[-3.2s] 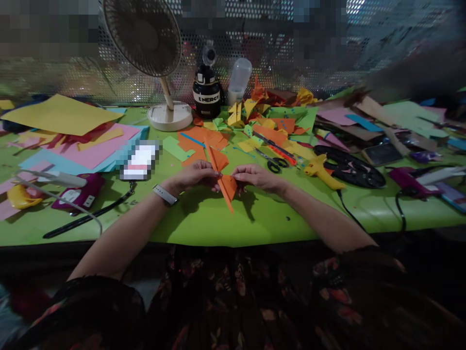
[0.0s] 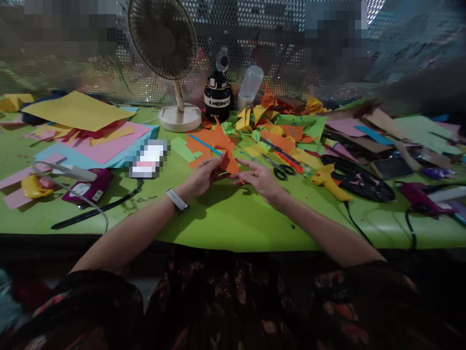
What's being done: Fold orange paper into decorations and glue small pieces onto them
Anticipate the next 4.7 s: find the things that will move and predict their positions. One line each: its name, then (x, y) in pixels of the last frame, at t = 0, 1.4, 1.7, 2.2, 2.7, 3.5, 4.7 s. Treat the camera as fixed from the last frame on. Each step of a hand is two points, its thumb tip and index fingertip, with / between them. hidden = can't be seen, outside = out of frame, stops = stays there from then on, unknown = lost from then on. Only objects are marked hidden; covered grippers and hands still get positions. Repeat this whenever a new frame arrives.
left hand: (223, 154)/(225, 161) (232, 166)/(230, 166) (234, 168)/(233, 167) (237, 170)/(235, 170) (235, 169)/(233, 169) (235, 170)/(233, 170) (233, 167)/(230, 168)
right hand: (238, 173)/(233, 159) (236, 171)/(239, 175) (235, 172)/(240, 174) (234, 174)/(240, 176) (233, 173)/(237, 177) stops

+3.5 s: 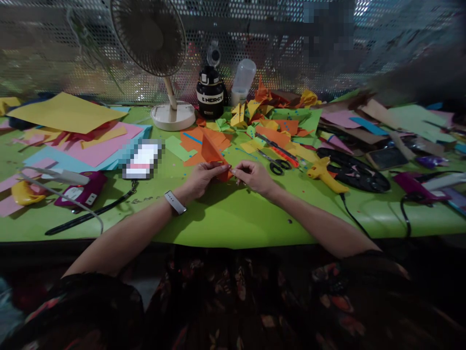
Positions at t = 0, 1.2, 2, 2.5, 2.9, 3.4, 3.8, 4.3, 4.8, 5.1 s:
folded orange paper decoration: (217, 158) (215, 157) (219, 161) (222, 165) (221, 163) (219, 160) (218, 159) (220, 160) (232, 166) (227, 153)
left hand: (230, 167)/(228, 168) (227, 164)/(225, 165) (227, 171)/(224, 170) (230, 175)/(226, 174) (229, 172)/(225, 173) (230, 167)/(221, 172) (230, 167)/(222, 171) (230, 171)/(225, 173) (225, 177)/(226, 173) (217, 161)/(215, 158)
right hand: (229, 172)/(234, 175) (225, 171)/(231, 176) (232, 180)/(230, 185) (231, 186)/(229, 192) (234, 183)/(231, 187) (227, 175)/(230, 183) (224, 181)/(227, 186) (231, 170)/(235, 179) (236, 166)/(241, 170) (239, 161)/(239, 169)

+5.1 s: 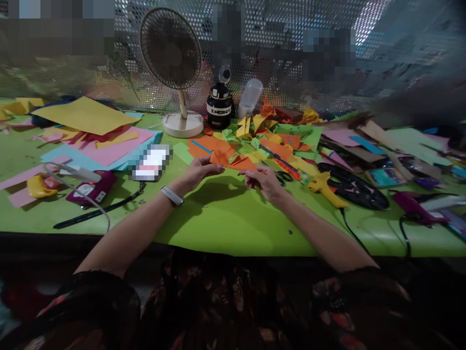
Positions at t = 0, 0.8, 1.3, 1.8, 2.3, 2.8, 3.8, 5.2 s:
folded orange paper decoration: (233, 161) (231, 168) (233, 166) (228, 172) (230, 173) (230, 165) stops
left hand: (223, 168)/(221, 166) (220, 161)/(218, 163) (225, 162)/(228, 172) (227, 168)/(227, 172) (230, 168)/(226, 175) (230, 167)/(229, 170) (235, 176)/(235, 176) (235, 175)/(235, 173)
right hand: (244, 170)/(244, 177) (240, 169)/(244, 157) (242, 170)/(241, 170) (234, 188)/(225, 182) (232, 191)/(225, 189) (235, 179)/(235, 183) (237, 180)/(240, 185) (236, 180)/(240, 185)

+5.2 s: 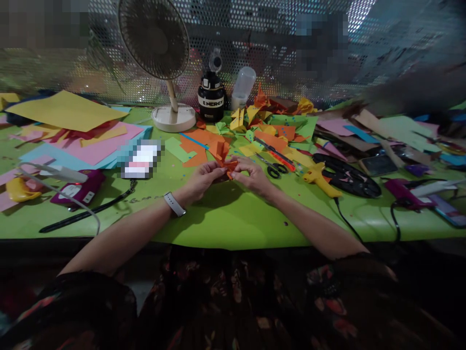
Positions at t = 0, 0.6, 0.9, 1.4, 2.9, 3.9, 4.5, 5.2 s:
folded orange paper decoration: (224, 160) (222, 157) (216, 153) (224, 158) (225, 156) (234, 165) (237, 160) (230, 165)
left hand: (228, 169)/(229, 168) (226, 165)/(228, 157) (221, 161)/(218, 157) (227, 165)/(223, 159) (228, 168)/(225, 163) (229, 176)/(224, 182) (228, 169)/(227, 176) (216, 167)/(220, 160)
right hand: (230, 174)/(234, 179) (227, 171)/(227, 173) (230, 169)/(231, 176) (227, 172)/(225, 176) (232, 167)/(235, 179) (241, 161)/(241, 178) (232, 169)/(234, 179) (239, 162)/(244, 154)

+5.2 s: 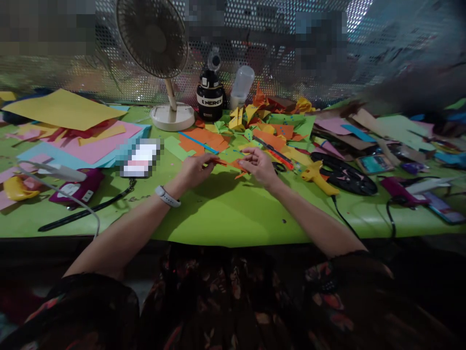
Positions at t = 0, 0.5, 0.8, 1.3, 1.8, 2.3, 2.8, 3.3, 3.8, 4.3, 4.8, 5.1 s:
folded orange paper decoration: (229, 163) (226, 168) (221, 174) (223, 177) (220, 166) stops
blue paper strip: (199, 143) (199, 143) (199, 143) (199, 143) (199, 143) (199, 143) (199, 143) (196, 143) (187, 136) (199, 151) (198, 145) (193, 142)
left hand: (215, 166)/(219, 159) (216, 166)/(221, 150) (216, 160)/(220, 154) (216, 155)/(220, 151) (220, 165)/(220, 167) (212, 164)/(213, 165) (212, 164)/(210, 163) (181, 132)/(183, 134) (181, 133)/(183, 136) (211, 148)/(211, 153) (204, 141)/(202, 146) (197, 137)/(195, 141)
right hand: (238, 160)/(243, 152) (236, 165)/(238, 157) (233, 165)/(232, 166) (231, 170)/(234, 173) (236, 162)/(237, 156) (234, 167)/(234, 170) (235, 162)/(234, 163) (223, 151)/(223, 152) (214, 147)/(215, 148) (216, 168)/(217, 169) (272, 171)/(277, 170) (272, 171)/(277, 171)

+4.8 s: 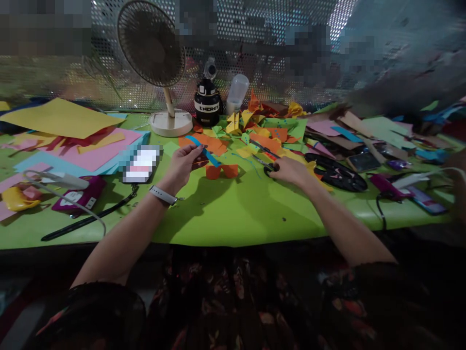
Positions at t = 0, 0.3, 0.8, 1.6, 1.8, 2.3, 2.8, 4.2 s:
blue paper strip: (204, 150) (199, 147) (189, 140) (198, 150) stops
black-handled scissors: (267, 167) (267, 167) (268, 164) (228, 182) stops
left hand: (206, 145)/(203, 150) (199, 141)/(196, 146) (193, 142)/(192, 143) (202, 152)/(203, 150) (202, 153)/(203, 151) (205, 157)/(206, 154) stops
right hand: (270, 172)/(274, 171) (270, 173)/(275, 172) (268, 170)/(271, 166) (231, 195)/(235, 191) (232, 193)/(236, 190) (231, 190)/(236, 189) stops

